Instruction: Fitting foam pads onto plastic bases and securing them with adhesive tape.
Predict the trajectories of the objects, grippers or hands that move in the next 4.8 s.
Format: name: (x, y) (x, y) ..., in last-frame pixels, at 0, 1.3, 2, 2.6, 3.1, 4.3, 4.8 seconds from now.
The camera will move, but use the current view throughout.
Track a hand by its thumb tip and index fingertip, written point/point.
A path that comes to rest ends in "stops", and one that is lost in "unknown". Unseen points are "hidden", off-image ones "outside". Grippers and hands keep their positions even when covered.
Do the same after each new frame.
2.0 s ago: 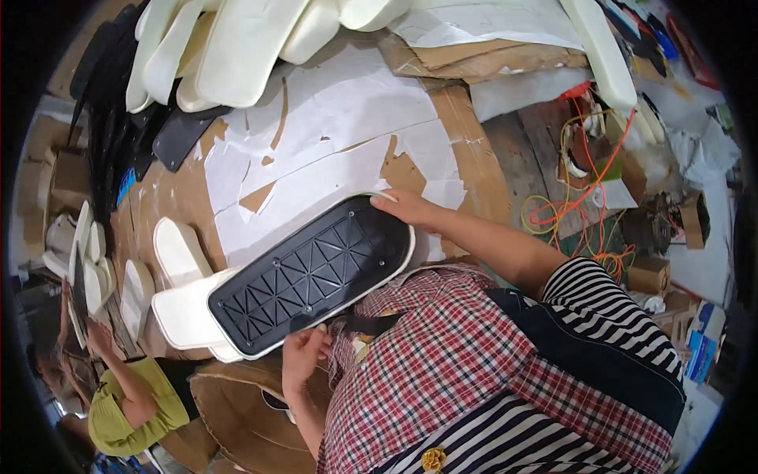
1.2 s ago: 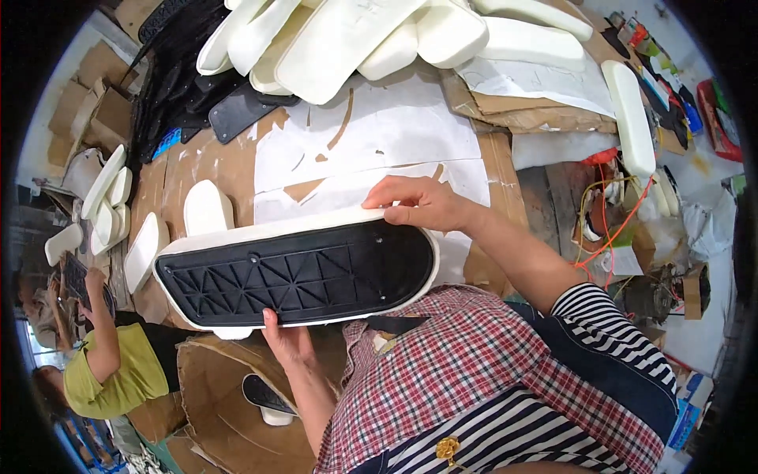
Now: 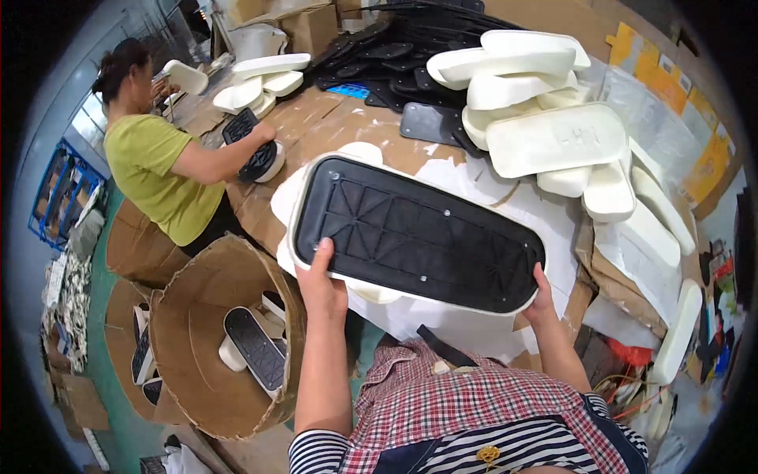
white foam pad with fitted black base: (418, 235) (256, 347) stops
white foam pad: (288, 207) (346, 243) (363, 264) (399, 275) (426, 282) (426, 307) (427, 305)
black plastic base: (469, 140) (472, 137) (490, 194) (437, 188) (440, 180) (427, 278) (427, 276)
left hand: (328, 241)/(313, 223) (304, 276)/(307, 277) (348, 291)/(342, 282) (357, 294)/(355, 294) (387, 304)/(386, 308) (348, 290)/(348, 289) (349, 288)/(348, 290)
right hand: (533, 261)/(510, 256) (486, 159)/(483, 159) (526, 246)/(527, 243) (493, 201)/(495, 193) (515, 190)/(522, 195) (482, 260)/(492, 272) (482, 260)/(492, 271)

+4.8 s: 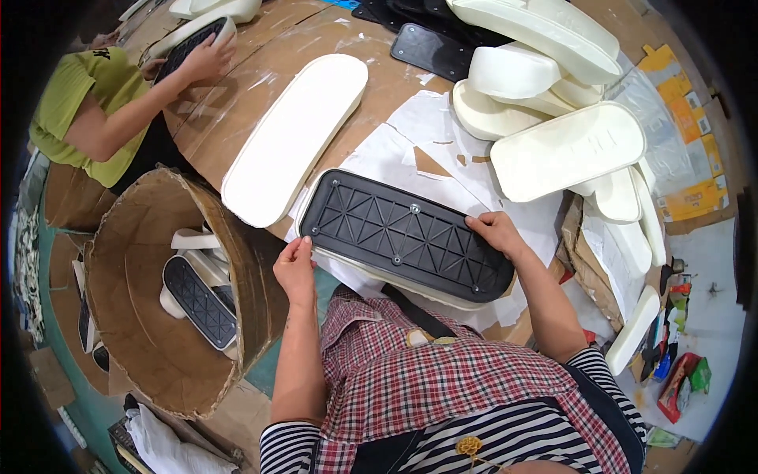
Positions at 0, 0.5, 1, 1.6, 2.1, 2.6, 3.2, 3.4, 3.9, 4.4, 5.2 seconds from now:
white foam pad: (400, 267) (394, 266) (400, 269) (396, 264) (397, 262) (386, 257) (413, 254) (410, 251) (417, 251) (408, 252) (401, 240)
black plastic base: (405, 235) (413, 243) (404, 237) (400, 234) (400, 235) (393, 238) (417, 243) (414, 241) (418, 243) (410, 248) (403, 235)
left hand: (306, 239)/(304, 239) (306, 242)/(306, 242) (299, 241)/(305, 244) (303, 238)/(299, 244) (295, 237)/(290, 237) (287, 227)/(280, 213) (460, 291)/(478, 265) (456, 293)/(479, 264) (459, 290)/(478, 270) (449, 271)/(459, 268) (305, 240)/(308, 235)
right hand: (467, 221)/(474, 235) (477, 230)/(484, 243) (468, 223)/(477, 237) (463, 219)/(472, 231) (462, 218)/(473, 229) (499, 221)/(502, 219) (478, 280)/(475, 269) (472, 276)/(470, 264) (473, 275)/(471, 263) (477, 272)/(473, 261) (495, 242)/(481, 246)

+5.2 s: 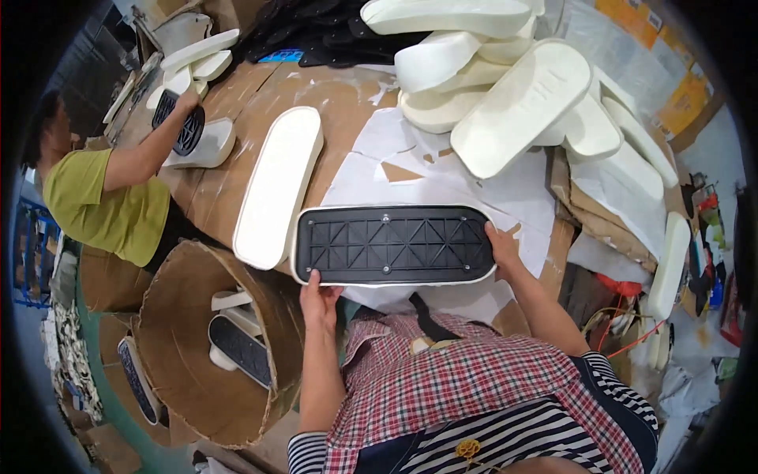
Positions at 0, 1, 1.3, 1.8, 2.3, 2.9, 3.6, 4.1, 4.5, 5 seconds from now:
white foam pad: (394, 249) hidden hidden hidden hidden hidden hidden hidden (229, 357) (229, 357)
black plastic base: (394, 244) hidden hidden hidden hidden hidden hidden hidden (230, 355) (230, 355)
black plastic base: hidden hidden hidden (351, 32) (356, 39) (376, 46) (372, 48) (372, 87) (377, 165) (442, 250)
black plastic base: hidden hidden hidden hidden hidden hidden (341, 42) (343, 66) (381, 168) (381, 168)
black plastic base: hidden hidden hidden hidden hidden (380, 91) (358, 110) stops
left hand: (311, 271)/(315, 267) (297, 113)/(308, 113) (363, 66)/(365, 76) (347, 33)/(354, 43) (354, 54)/(346, 59) (340, 84)/(344, 90) (346, 45)/(350, 46) (352, 109)/(357, 110) (366, 273)/(372, 271) (278, 214)/(301, 221)
right hand: (485, 223)/(476, 232) (554, 158)/(550, 157) (554, 134)/(555, 132) (421, 157)/(418, 150) (418, 161)/(417, 150) (385, 117)/(383, 122) (396, 47)/(398, 44) (387, 107)/(389, 107) (408, 221)/(401, 216) (513, 288)/(514, 258)

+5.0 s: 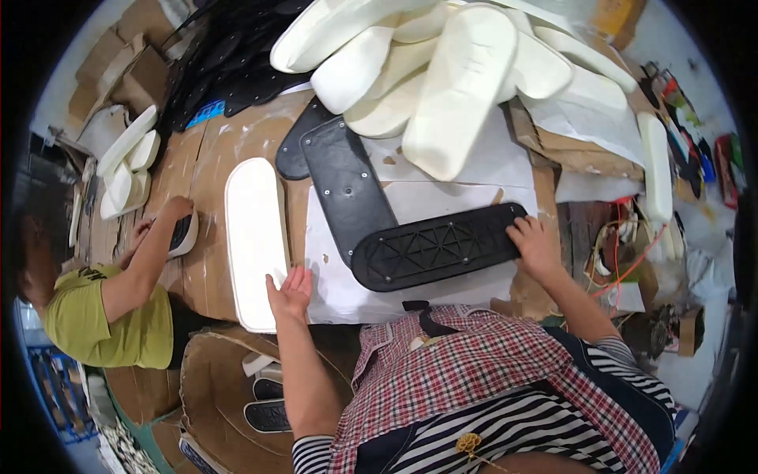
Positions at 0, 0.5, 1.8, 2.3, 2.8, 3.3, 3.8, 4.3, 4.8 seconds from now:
white foam pad: (257, 243) (261, 240) (450, 249) (379, 264) (371, 267) (369, 267) (365, 265) (362, 265) (385, 274)
black plastic base: (438, 246) (457, 234) (612, 147) (483, 243) (459, 242) (456, 240) (449, 237) (444, 239) (387, 268)
left hand: (270, 273)/(294, 269) (276, 281)/(301, 274) (412, 292)/(423, 303) (368, 301)/(362, 294) (376, 296)/(368, 285) (377, 296)/(369, 286) (372, 292)/(365, 281) (372, 293)/(364, 284) (307, 328)/(297, 321)
right hand: (518, 255)/(510, 228) (471, 257)/(470, 278) (644, 159)/(645, 147) (434, 215)/(452, 212) (406, 221)/(425, 218) (403, 218)/(424, 215) (398, 215)/(420, 211) (395, 219)/(417, 213) (453, 195)/(453, 185)

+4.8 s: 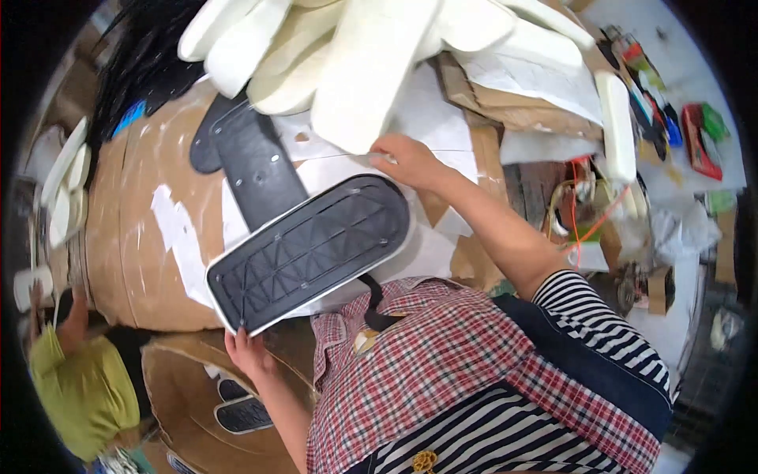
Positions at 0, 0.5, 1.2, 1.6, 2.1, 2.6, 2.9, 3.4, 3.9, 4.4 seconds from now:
left hand: (241, 327)/(232, 321) (355, 238)/(334, 205) (392, 233)/(373, 183) (390, 232)/(369, 190) (388, 229)/(366, 189) (389, 227)/(370, 189) (387, 228)/(368, 189) stops
right hand: (372, 166)/(372, 154) (401, 219)/(391, 207) (391, 213)/(379, 194) (389, 213)/(379, 195) (390, 211)/(379, 194) (392, 223)/(376, 202) (388, 225)/(373, 202) (389, 220)/(375, 203) (387, 207)/(377, 203) (389, 199)/(385, 198)

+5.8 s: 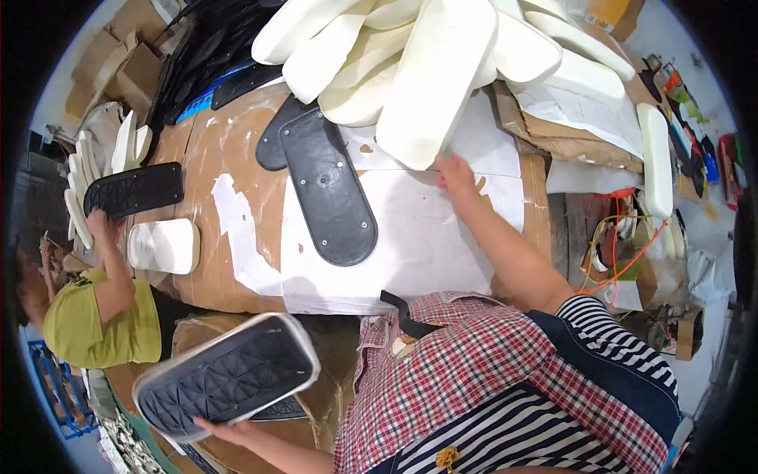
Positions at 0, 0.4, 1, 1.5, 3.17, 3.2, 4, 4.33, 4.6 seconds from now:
white foam pad: (227, 379) (241, 353) stops
black plastic base: (225, 377) (255, 420) hidden hidden hidden hidden hidden hidden hidden
black plastic base: (328, 186) (328, 186) (329, 186) (328, 187) (392, 221) (385, 229) (412, 248) (407, 244) (404, 244)
white foam pad: (436, 81) (414, 101) (251, 320) (281, 317) (361, 297) (368, 296) (388, 299) stops
left hand: (198, 416)/(204, 400) (229, 379)/(230, 370) (254, 350)/(248, 344) (279, 347)/(272, 340) (286, 310)/(278, 306) (288, 304)/(283, 298) (324, 307)/(331, 308) (326, 306)/(328, 302) (325, 304)/(326, 301)
right hand: (432, 160)/(442, 158) (427, 161)/(430, 146) (377, 216)/(382, 221) (324, 223)/(329, 215) (503, 179)/(501, 177) (492, 182)/(490, 180) (468, 193)/(471, 193) (458, 188)/(462, 190) (456, 189)/(459, 191)

